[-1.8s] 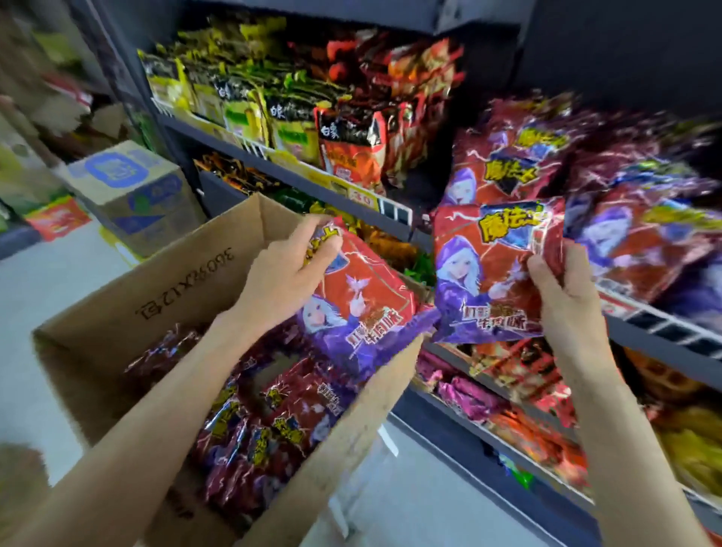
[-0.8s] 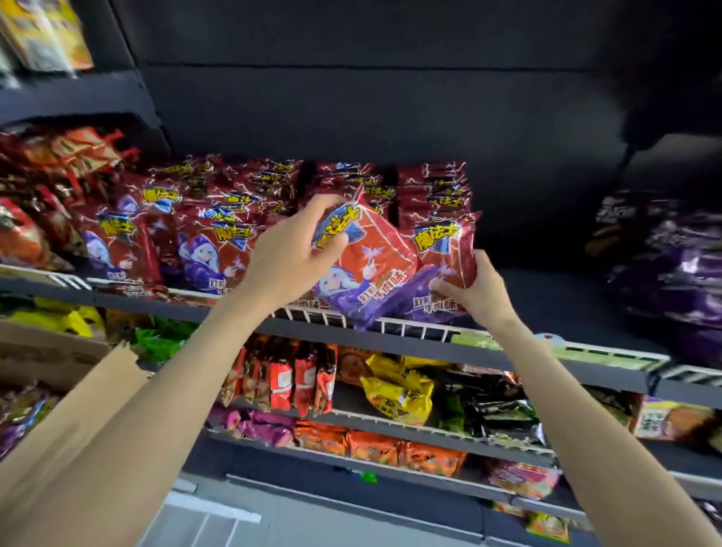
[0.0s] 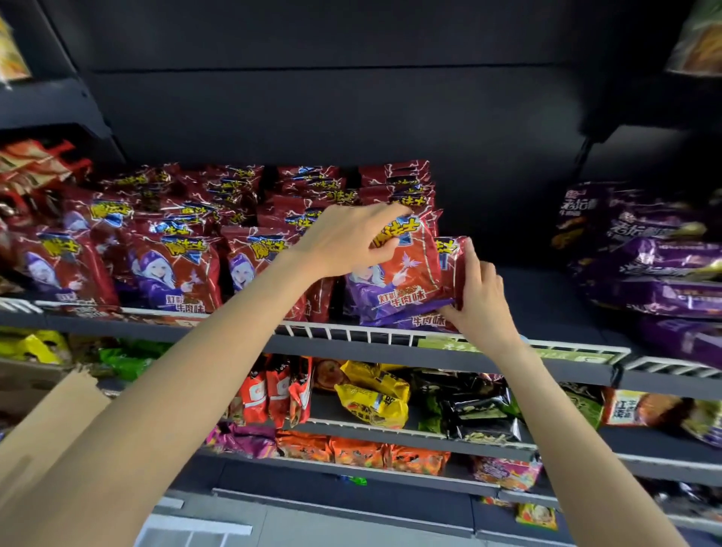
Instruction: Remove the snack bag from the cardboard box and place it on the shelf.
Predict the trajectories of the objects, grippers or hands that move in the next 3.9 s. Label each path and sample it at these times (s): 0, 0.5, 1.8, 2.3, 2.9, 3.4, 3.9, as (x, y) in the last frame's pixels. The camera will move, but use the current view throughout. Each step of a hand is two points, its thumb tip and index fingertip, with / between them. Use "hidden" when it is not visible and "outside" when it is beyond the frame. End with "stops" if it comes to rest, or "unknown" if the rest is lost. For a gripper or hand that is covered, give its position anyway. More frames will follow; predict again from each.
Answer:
red and purple snack bag: (395, 268) (382, 271) (371, 277) stops
red and purple snack bag: (444, 282) (425, 254) stops
left hand: (399, 232)/(406, 204) (391, 281)/(392, 192) (79, 361)/(92, 362) outside outside outside outside
right hand: (436, 300)/(465, 241) (385, 287)/(415, 254) (152, 348)/(160, 342) outside outside outside outside

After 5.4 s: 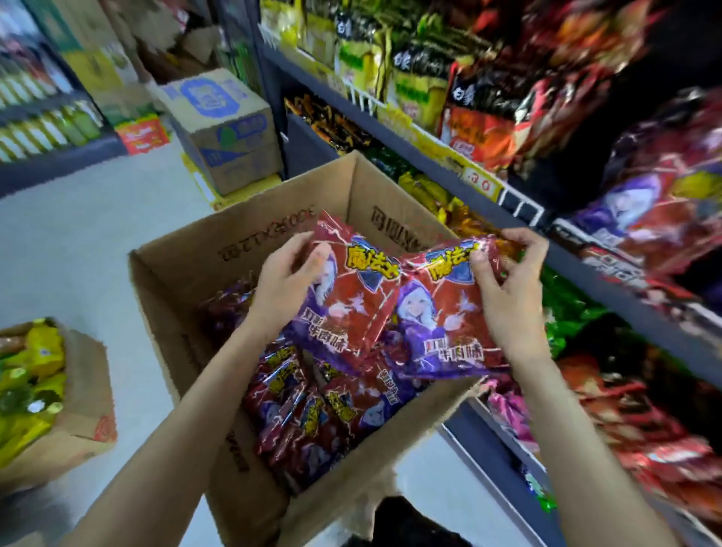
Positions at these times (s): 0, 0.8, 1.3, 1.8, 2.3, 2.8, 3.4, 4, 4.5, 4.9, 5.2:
red and purple snack bag: (344, 291) outside hidden outside hidden outside outside stops
red and purple snack bag: (446, 307) hidden hidden outside hidden hidden hidden hidden hidden hidden hidden
left hand: (324, 246)/(328, 242) outside unknown
right hand: (478, 252)/(499, 237) outside unknown

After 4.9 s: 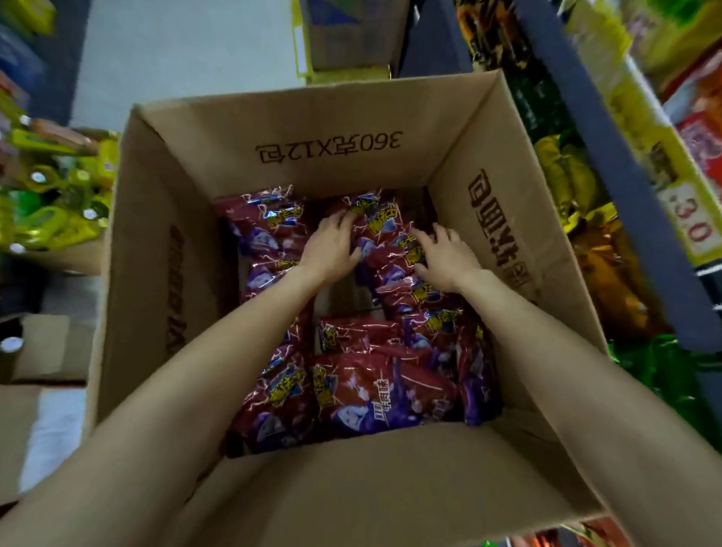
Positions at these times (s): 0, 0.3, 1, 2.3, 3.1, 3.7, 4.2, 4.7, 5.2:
red and purple snack bag: (368, 217) (360, 224) (342, 206) hidden hidden hidden hidden hidden hidden
red and purple snack bag: (393, 257) (392, 262) (416, 268) hidden hidden hidden hidden hidden hidden
left hand: (362, 245)/(352, 208) (365, 257)/(354, 228) (325, 177)/(317, 169) unknown
right hand: (416, 266)/(415, 225) (413, 274)/(411, 243) (439, 263)/(450, 241) unknown

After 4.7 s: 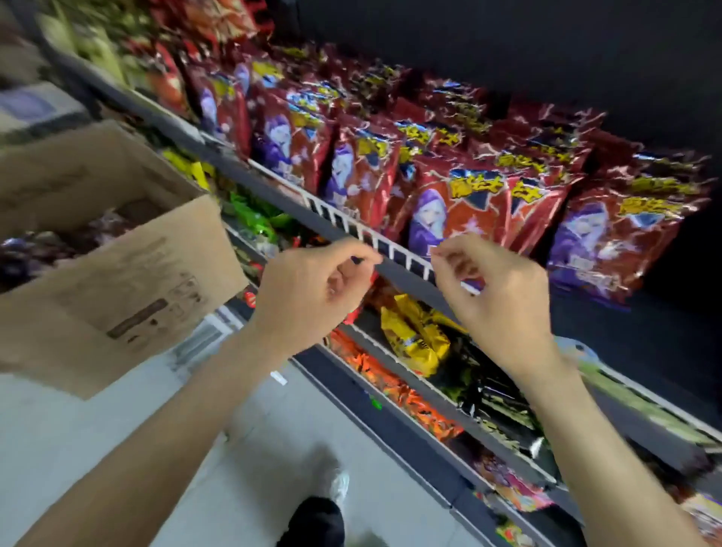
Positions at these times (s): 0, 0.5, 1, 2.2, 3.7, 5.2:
red and purple snack bag: hidden hidden hidden (37, 277) (19, 186) (613, 231)
red and purple snack bag: hidden hidden hidden (122, 267) (174, 224) (711, 281)
left hand: (373, 260)/(379, 258) (29, 327)/(48, 312) (28, 266)/(28, 252) (67, 279)/(68, 270) (82, 172)/(75, 161) (660, 197)/(677, 175)
right hand: (444, 252)/(437, 254) (153, 300)/(141, 289) (71, 230)/(66, 225) (118, 258)/(117, 248) (160, 214)/(185, 179) outside

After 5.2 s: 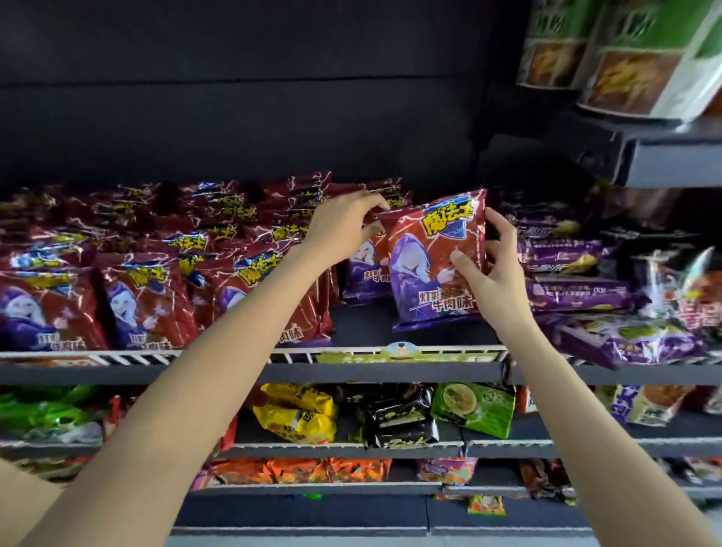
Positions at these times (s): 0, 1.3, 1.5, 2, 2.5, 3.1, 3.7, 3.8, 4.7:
red and purple snack bag: (370, 257) (343, 263) hidden hidden hidden hidden hidden hidden hidden
red and purple snack bag: (438, 259) (370, 284) stops
left hand: (385, 220)/(386, 202) (190, 411)/(202, 404) outside outside outside outside outside outside outside
right hand: (456, 249)/(484, 209) (258, 387)/(260, 377) (117, 502)/(122, 485) outside outside outside outside outside outside

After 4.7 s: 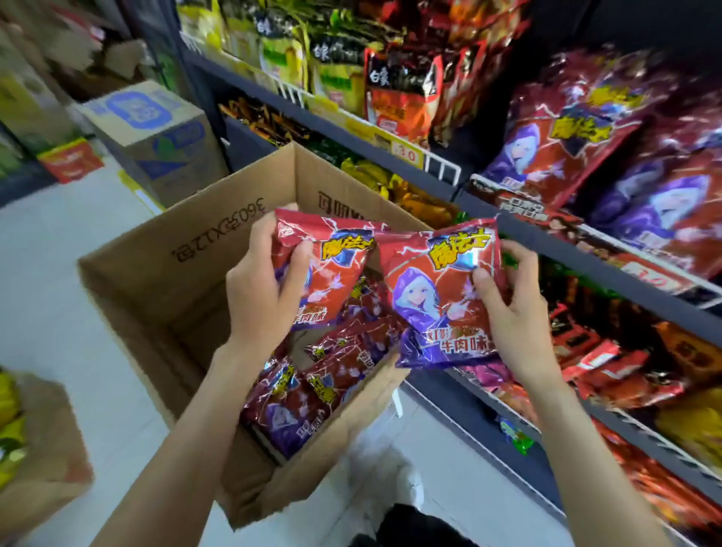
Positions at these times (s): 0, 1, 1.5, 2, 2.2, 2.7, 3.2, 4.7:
red and purple snack bag: (319, 271) outside outside outside hidden hidden hidden hidden
red and purple snack bag: (442, 293) outside outside outside outside outside outside hidden
left hand: (303, 239)/(291, 211) outside outside outside outside outside outside (258, 321)/(240, 307)
right hand: (477, 271)/(491, 246) outside unknown

